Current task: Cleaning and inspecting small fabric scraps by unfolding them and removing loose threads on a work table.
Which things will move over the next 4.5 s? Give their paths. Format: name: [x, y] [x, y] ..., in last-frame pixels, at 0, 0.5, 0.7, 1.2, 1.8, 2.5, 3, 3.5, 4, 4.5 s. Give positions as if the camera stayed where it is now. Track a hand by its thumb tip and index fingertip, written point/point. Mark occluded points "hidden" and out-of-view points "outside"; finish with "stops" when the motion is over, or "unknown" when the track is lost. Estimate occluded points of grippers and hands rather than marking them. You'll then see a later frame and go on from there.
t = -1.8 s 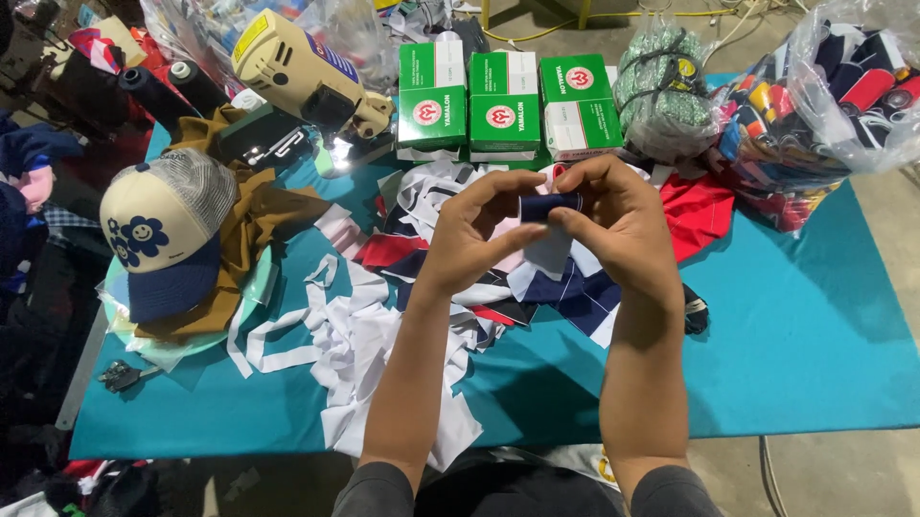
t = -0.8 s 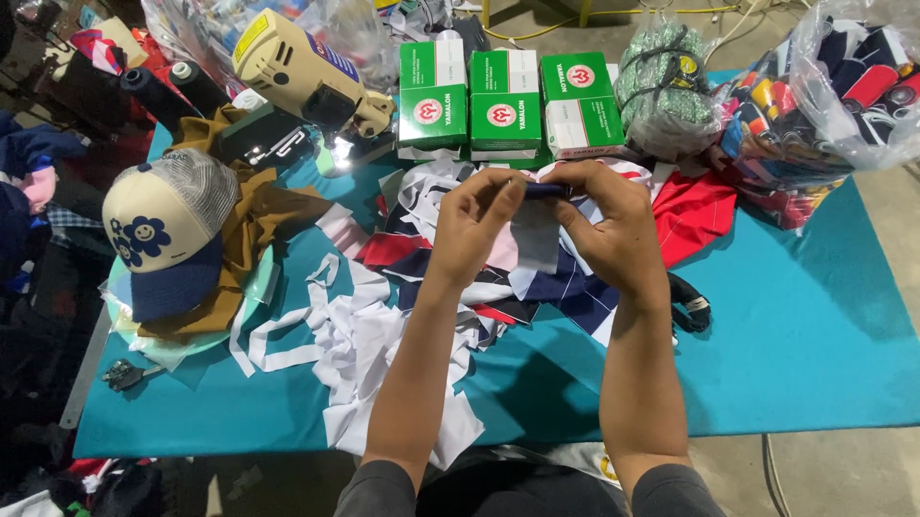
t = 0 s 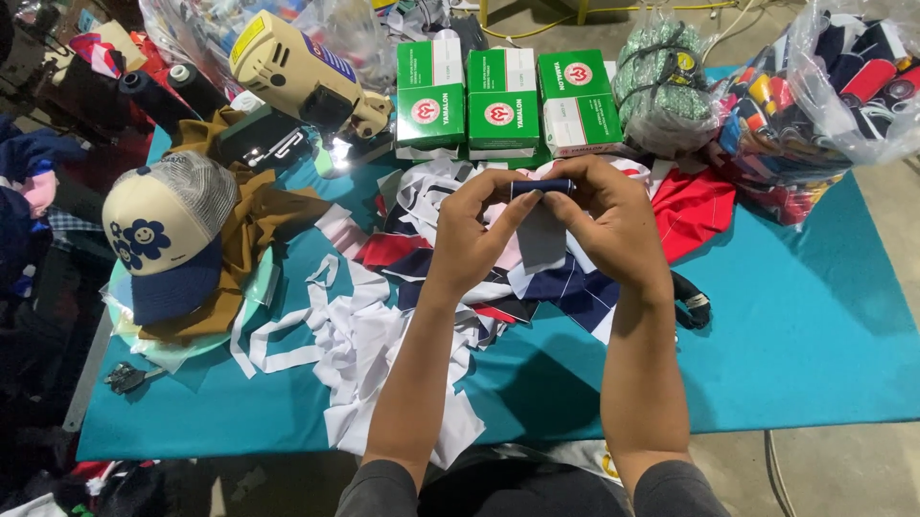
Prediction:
navy and white fabric strip: [542, 191] [533, 193] [531, 197] [539, 192] [542, 199] [571, 171] [545, 199] [484, 168] [515, 177] [526, 175]
left hand: [532, 199]/[532, 179] [508, 189]/[520, 174] [518, 201]/[522, 175] [529, 205]/[531, 175] [540, 212]/[541, 202] [547, 218]/[549, 199] [554, 208]/[548, 163] [488, 170]/[486, 154] [517, 188]/[519, 159] [519, 193]/[534, 170]
right hand: [549, 196]/[547, 176] [537, 200]/[529, 192] [532, 219]/[540, 173] [551, 196]/[548, 176] [566, 210]/[551, 115] [584, 172]/[577, 150] [549, 211]/[550, 179] [502, 207]/[509, 182] [533, 184]/[544, 144] [542, 174]/[543, 150]

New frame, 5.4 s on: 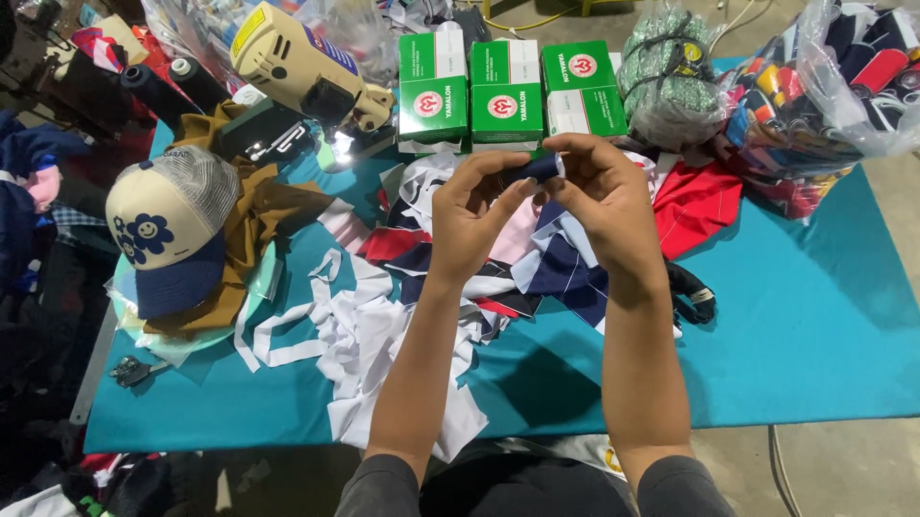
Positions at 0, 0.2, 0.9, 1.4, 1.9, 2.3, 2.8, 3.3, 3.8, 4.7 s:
navy and white fabric strip: [533, 169] [535, 171] [544, 184] [536, 190] [536, 186] [828, 50] hidden hidden hidden hidden
white cloth with black stripes: [424, 188] [424, 188] [424, 188] [424, 188] [424, 188] [424, 188] [424, 188] [424, 188] [441, 184] [480, 201]
left hand: [528, 187]/[523, 154] [531, 189]/[524, 167] [549, 214]/[540, 162] [550, 224]/[534, 155] [551, 208]/[542, 156] [551, 263]/[538, 239] [557, 265]/[554, 226] [547, 255]/[547, 239] [518, 222]/[510, 193] [441, 155]/[433, 130]
right hand: [542, 182]/[547, 143] [539, 186]/[544, 150] [558, 181]/[552, 135] [548, 185]/[542, 139] [548, 181]/[559, 135] [835, 58]/[869, 35] [887, 58]/[882, 50] [664, 150]/[663, 127] [547, 259]/[541, 237] [559, 215]/[571, 199]

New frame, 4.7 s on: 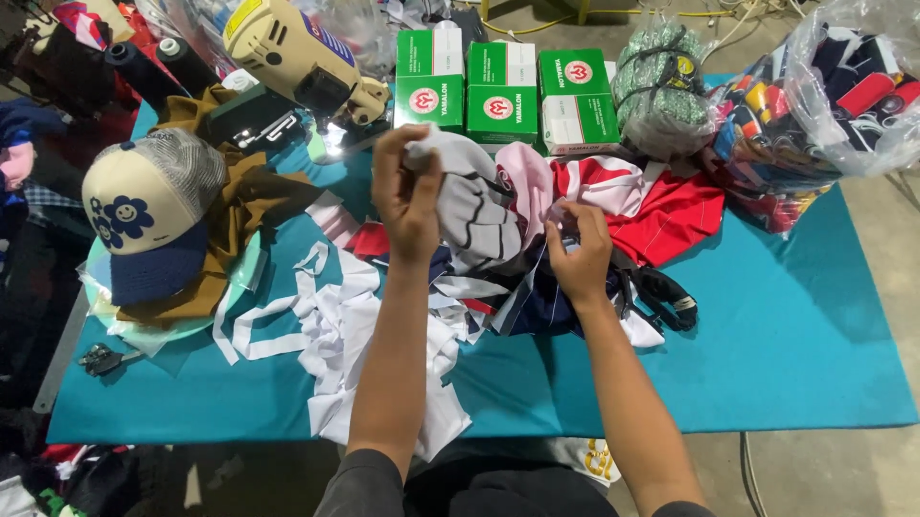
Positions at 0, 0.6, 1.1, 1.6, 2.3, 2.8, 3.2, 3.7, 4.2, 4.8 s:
red and pale pink fabric strip: hidden hidden hidden hidden [539, 199] [529, 198] [572, 219] [539, 213] [530, 224] [553, 202]
white cloth with black stripes: [471, 204] [469, 238] [495, 262] [441, 227] [481, 283] stops
left hand: [433, 156]/[426, 130] [533, 253]/[517, 219] [470, 218]/[431, 167] [363, 137]/[360, 120] [505, 200]/[511, 162] [493, 184]/[505, 153] [505, 196]/[482, 138] [469, 168]/[482, 180] [540, 214]/[551, 208] [533, 244]/[529, 194]
right hand: [547, 221]/[559, 206] [530, 248]/[533, 200] [530, 228]/[536, 220] [523, 281]/[519, 227] [603, 199]/[602, 179] [549, 205]/[547, 198] [625, 162]/[627, 174] [611, 196]/[613, 177] [517, 230]/[523, 218] [615, 173]/[600, 181]

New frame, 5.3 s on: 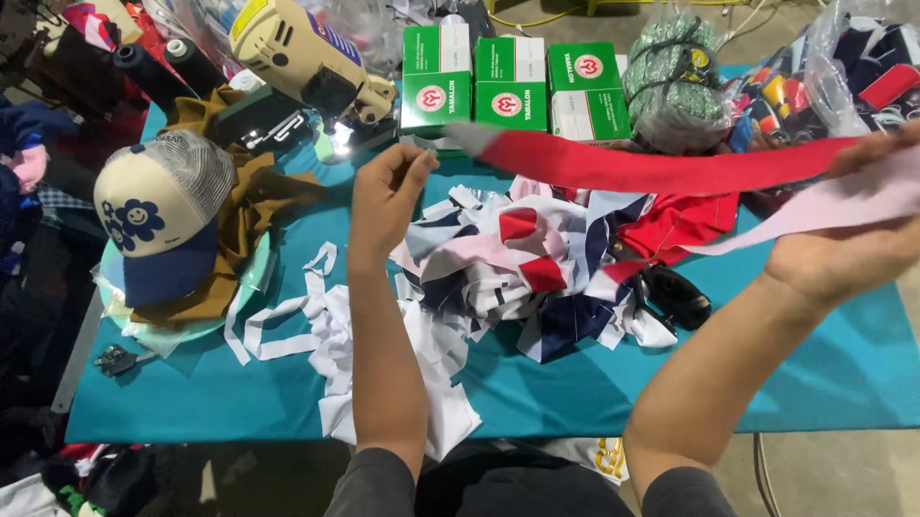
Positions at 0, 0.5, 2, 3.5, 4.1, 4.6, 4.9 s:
red and pale pink fabric strip: [704, 169] [584, 237] [738, 167] [563, 206] [558, 204] stops
left hand: [430, 155]/[435, 174] [586, 270]/[589, 239] [388, 135]/[391, 139] [545, 208]/[555, 187] [547, 198]/[555, 185] [554, 199]/[560, 181] [547, 190]/[552, 188]
right hand: outside [619, 230]/[597, 219] [875, 166]/[873, 127] [589, 190]/[618, 160] [569, 194]/[570, 194] [570, 192]/[568, 187] [560, 193]/[557, 185]

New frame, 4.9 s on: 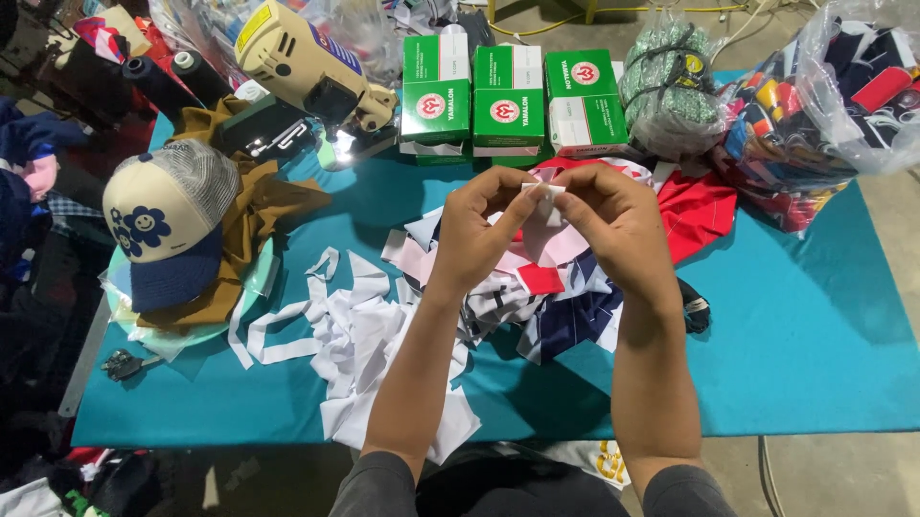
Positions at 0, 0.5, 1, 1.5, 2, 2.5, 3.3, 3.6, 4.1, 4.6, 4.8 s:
red and pale pink fabric strip: [546, 208] [545, 215] [547, 220] [548, 219] [552, 230] [546, 234] [543, 238] [544, 235] [547, 236] stops
left hand: [539, 192]/[545, 191] [538, 191]/[545, 198] [542, 200]/[549, 186] [540, 203]/[549, 181] [531, 201]/[541, 190] [520, 206]/[528, 202] [533, 217]/[544, 198] [533, 206]/[543, 198] [536, 215]/[545, 203] [536, 225]/[537, 202] [539, 227]/[541, 204]
right hand: [552, 195]/[549, 187] [549, 196]/[546, 192] [549, 198]/[551, 190] [547, 199]/[547, 185] [566, 204]/[559, 189] [572, 210]/[557, 201] [548, 216]/[545, 200] [549, 211]/[549, 193] [549, 208]/[544, 197] [561, 213]/[559, 199] [563, 216]/[558, 202]

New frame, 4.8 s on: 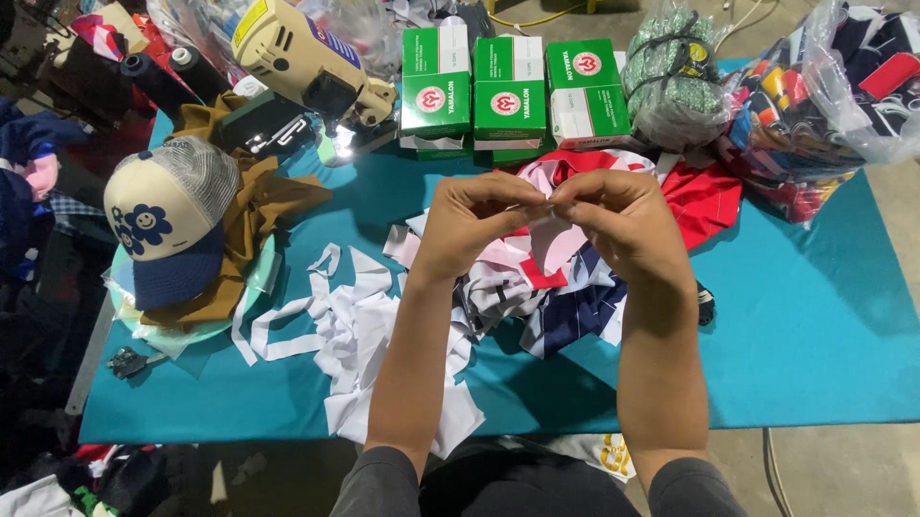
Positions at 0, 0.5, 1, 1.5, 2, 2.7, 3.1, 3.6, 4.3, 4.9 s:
red and pale pink fabric strip: [553, 230] [553, 230] [558, 225] [563, 224] [559, 224] [559, 221] [561, 213] [564, 208] [563, 197] [561, 195]
left hand: [540, 220]/[542, 197] [541, 229]/[542, 203] [556, 212]/[560, 193] [549, 208]/[557, 184] [548, 205]/[558, 192] [558, 208]/[563, 189] [553, 205]/[554, 183] stops
right hand: [565, 209]/[559, 195] [555, 214]/[557, 195] [560, 206]/[572, 187] [563, 209]/[580, 192] [564, 202]/[566, 188] [561, 217]/[571, 208] [566, 203]/[563, 173] [563, 197]/[576, 178] [559, 200]/[571, 163] [566, 188]/[562, 177]

